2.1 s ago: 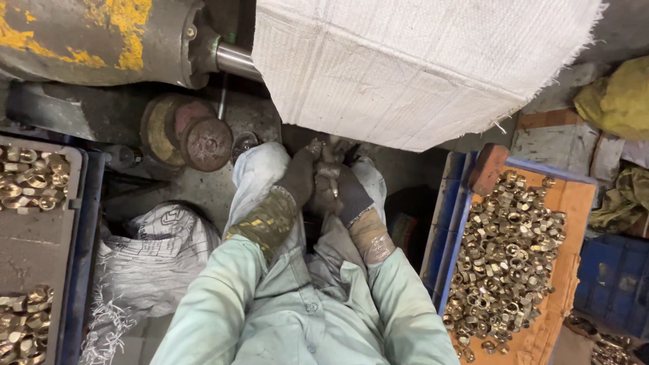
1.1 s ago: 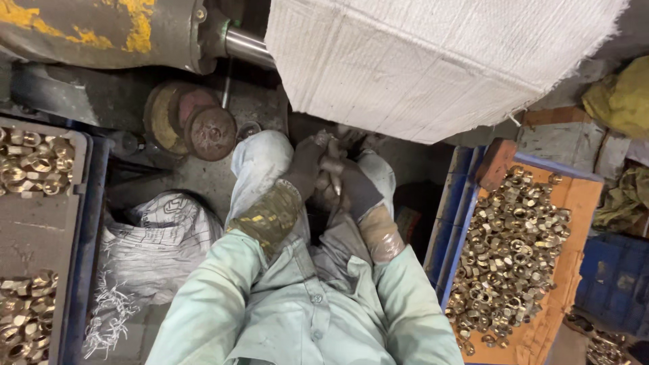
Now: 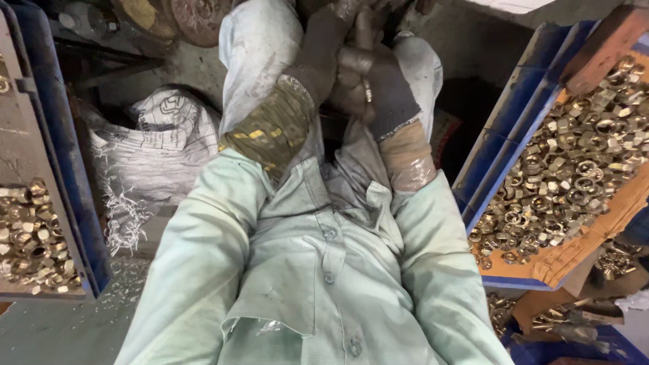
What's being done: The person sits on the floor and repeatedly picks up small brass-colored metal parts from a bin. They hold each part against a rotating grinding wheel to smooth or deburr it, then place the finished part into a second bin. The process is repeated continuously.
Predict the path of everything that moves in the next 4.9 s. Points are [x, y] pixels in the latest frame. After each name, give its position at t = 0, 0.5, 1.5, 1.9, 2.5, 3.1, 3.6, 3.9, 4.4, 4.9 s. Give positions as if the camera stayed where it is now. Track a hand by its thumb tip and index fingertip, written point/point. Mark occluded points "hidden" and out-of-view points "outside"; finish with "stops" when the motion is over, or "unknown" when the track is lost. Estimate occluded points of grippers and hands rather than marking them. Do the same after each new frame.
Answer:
cylindrical holder rod: [364, 51] [366, 54] [361, 53] [365, 59] [371, 61] [367, 65] [359, 63] [373, 64] [366, 54] [356, 58]
left hand: [342, 11]/[358, 23] [348, 25]/[366, 40] [341, 18]/[358, 27] [348, 29]/[374, 41] [353, 24]/[373, 47] [345, 20]/[360, 40] [343, 24]/[357, 40] [353, 30]/[374, 43] [346, 19]/[360, 41] [337, 14]/[354, 29]
right hand: [348, 55]/[351, 36] [358, 57]/[360, 70] [350, 62]/[347, 60] [358, 63]/[353, 72] [365, 60]/[367, 73] [360, 62]/[357, 68] [350, 70]/[351, 62] [363, 67]/[367, 80] [370, 51]/[361, 65] [344, 62]/[345, 55]

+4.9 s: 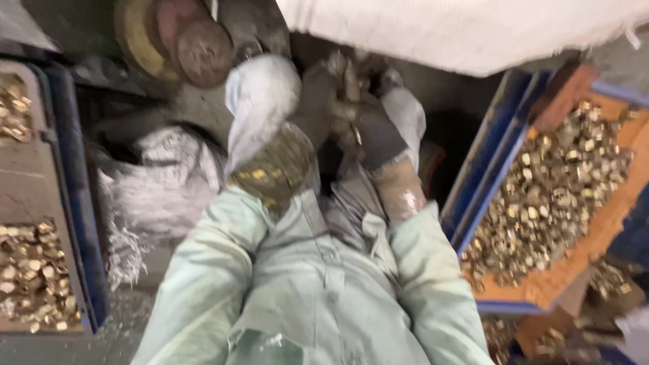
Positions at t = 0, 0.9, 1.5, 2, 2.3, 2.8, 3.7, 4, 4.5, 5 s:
cylindrical holder rod: [352, 99] [343, 192] [327, 207] [314, 205] [247, 206] [235, 186] [256, 186] [253, 186] [255, 184] [259, 177]
brass hex cap nut: hidden [342, 155] [323, 180] [304, 176] [201, 189] hidden hidden hidden hidden hidden
left hand: [334, 60]/[350, 72] [318, 152]/[346, 144] [305, 179]/[332, 161] [255, 189]/[284, 154] [196, 194]/[192, 172] outside [24, 151]/outside [29, 155]/outside [24, 162]/outside [32, 134]/[23, 128]
right hand: [341, 103]/[341, 97] [329, 224]/[317, 188] [316, 239]/[304, 231] [313, 242]/[293, 217] [242, 219]/[239, 218] [241, 209]/[234, 199] [260, 210]/[247, 194] [260, 210]/[242, 190] [260, 208]/[244, 189] [260, 203]/[243, 162]

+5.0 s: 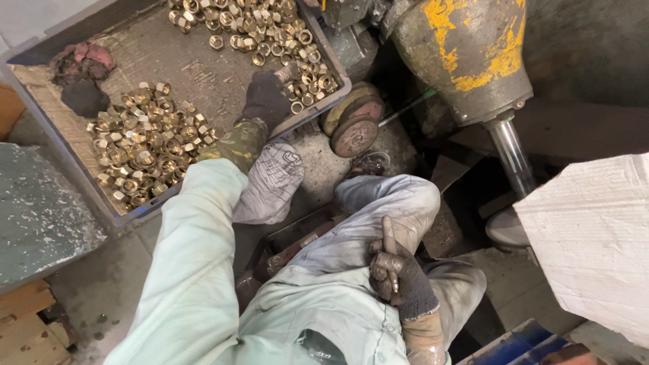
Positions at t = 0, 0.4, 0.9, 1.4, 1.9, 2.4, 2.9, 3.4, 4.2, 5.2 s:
cylindrical holder rod: [389, 243] [389, 240] [388, 241] [400, 222] [404, 258] [441, 279] [463, 314] [463, 314] [473, 325] [450, 327]
handful of brass nuts: hidden hidden [250, 66] [325, 141] [389, 220] [402, 266] [425, 278] [420, 276] [412, 298] hidden
brass hex cap nut: hidden hidden hidden hidden hidden hidden [437, 313] [439, 313] [447, 315] [456, 305]
left hand: [285, 91]/[281, 83] [291, 92]/[289, 73] [260, 81]/[251, 66] [338, 146]/[337, 127] [392, 246]/[402, 230] [408, 290]/[419, 278] [432, 295]/[449, 284] [435, 295]/[451, 283] [439, 292]/[456, 286] [453, 307]/[469, 295]
right hand: [382, 260]/[380, 223] [382, 256]/[379, 222] [382, 255]/[376, 223] [374, 234]/[382, 224] [383, 254]/[392, 252] [431, 271]/[449, 265] [436, 308]/[446, 322] [434, 309]/[448, 330] [450, 316]/[464, 308] [427, 332]/[430, 318]

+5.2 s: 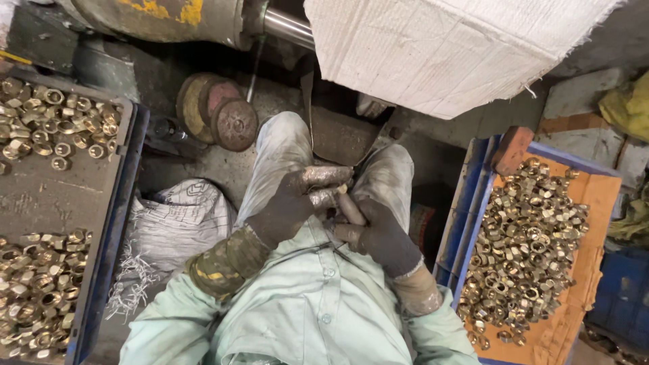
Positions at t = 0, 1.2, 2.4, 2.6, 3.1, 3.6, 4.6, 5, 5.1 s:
cylindrical holder rod: [350, 209] [361, 242] [341, 234] [344, 237] [346, 234] [358, 191] [364, 180] [357, 151] [355, 146]
reddish-brown polishing compound bar: [512, 150] [519, 156] [358, 153] [367, 156] [505, 159] [512, 159] stops
handful of brass nuts: hidden [343, 226] [319, 214] [321, 216] [319, 215] [331, 187] hidden hidden hidden
brass hex cap nut: [341, 190] [366, 223] [344, 210] [348, 212] [343, 206] [351, 168] [368, 153] hidden hidden
left hand: [337, 193]/[347, 174] [366, 213]/[378, 215] [345, 202]/[357, 206] [345, 206]/[358, 206] [342, 200]/[354, 196] [347, 173]/[361, 157] [358, 145]/[371, 152] [343, 129]/[353, 136] [343, 129]/[354, 136]
right hand: [333, 229]/[334, 216] [496, 156]/[537, 156] [370, 140]/[348, 136] [370, 146]/[354, 137] [500, 155]/[508, 152] [392, 205]/[386, 181] [357, 188]/[347, 186] [348, 148]/[345, 149] [348, 149]/[346, 149]

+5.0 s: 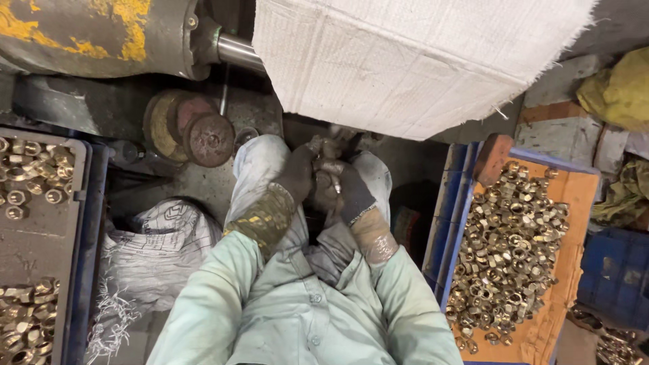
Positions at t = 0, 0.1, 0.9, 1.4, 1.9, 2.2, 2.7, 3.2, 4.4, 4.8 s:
left hand: [317, 139]/[328, 145] [317, 139]/[329, 145] [322, 151]/[331, 163] [314, 143]/[327, 149] [326, 148]/[332, 154] [319, 138]/[328, 146] [326, 142]/[332, 153] [320, 138]/[331, 147] [332, 142]/[329, 158] [318, 133]/[331, 146]
right hand: [323, 162]/[320, 164] [323, 163]/[321, 164] [323, 161]/[319, 158] [321, 160]/[319, 164] [322, 159]/[320, 156] [317, 164]/[315, 163] [328, 159]/[330, 165] [323, 166]/[321, 160] [340, 160]/[337, 169] [324, 162]/[322, 161]

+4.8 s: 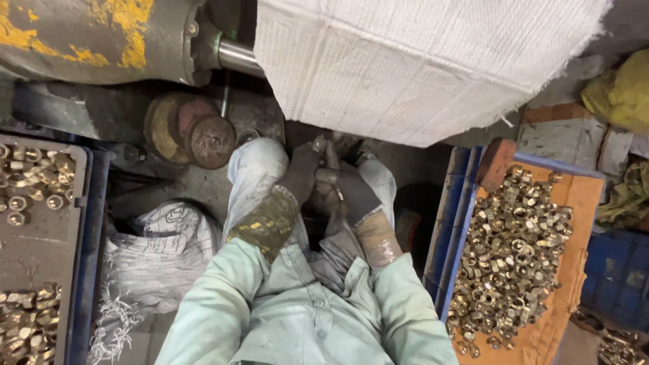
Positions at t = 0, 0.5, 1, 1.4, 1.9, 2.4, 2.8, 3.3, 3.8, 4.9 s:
cylindrical holder rod: [333, 166] [342, 168] [343, 168] [338, 166] [342, 171] [338, 170] [340, 168] [342, 167] [342, 197] [337, 239]
brass hex cap nut: hidden hidden hidden hidden hidden hidden hidden hidden [335, 165] [331, 213]
left hand: [320, 140]/[333, 153] [327, 148]/[330, 161] [328, 145]/[334, 156] [320, 142]/[330, 153] [327, 145]/[334, 161] [321, 139]/[336, 148] [323, 145]/[331, 155] [325, 141]/[336, 154] [324, 163]/[337, 167] [317, 207]/[337, 202]
right hand: [326, 170]/[324, 169] [330, 164]/[338, 175] [336, 164]/[342, 173] [327, 165]/[324, 174] [333, 168]/[336, 177] [327, 169]/[328, 173] [332, 167]/[329, 171] [336, 163]/[334, 169] [336, 200]/[323, 188] [325, 262]/[321, 236]

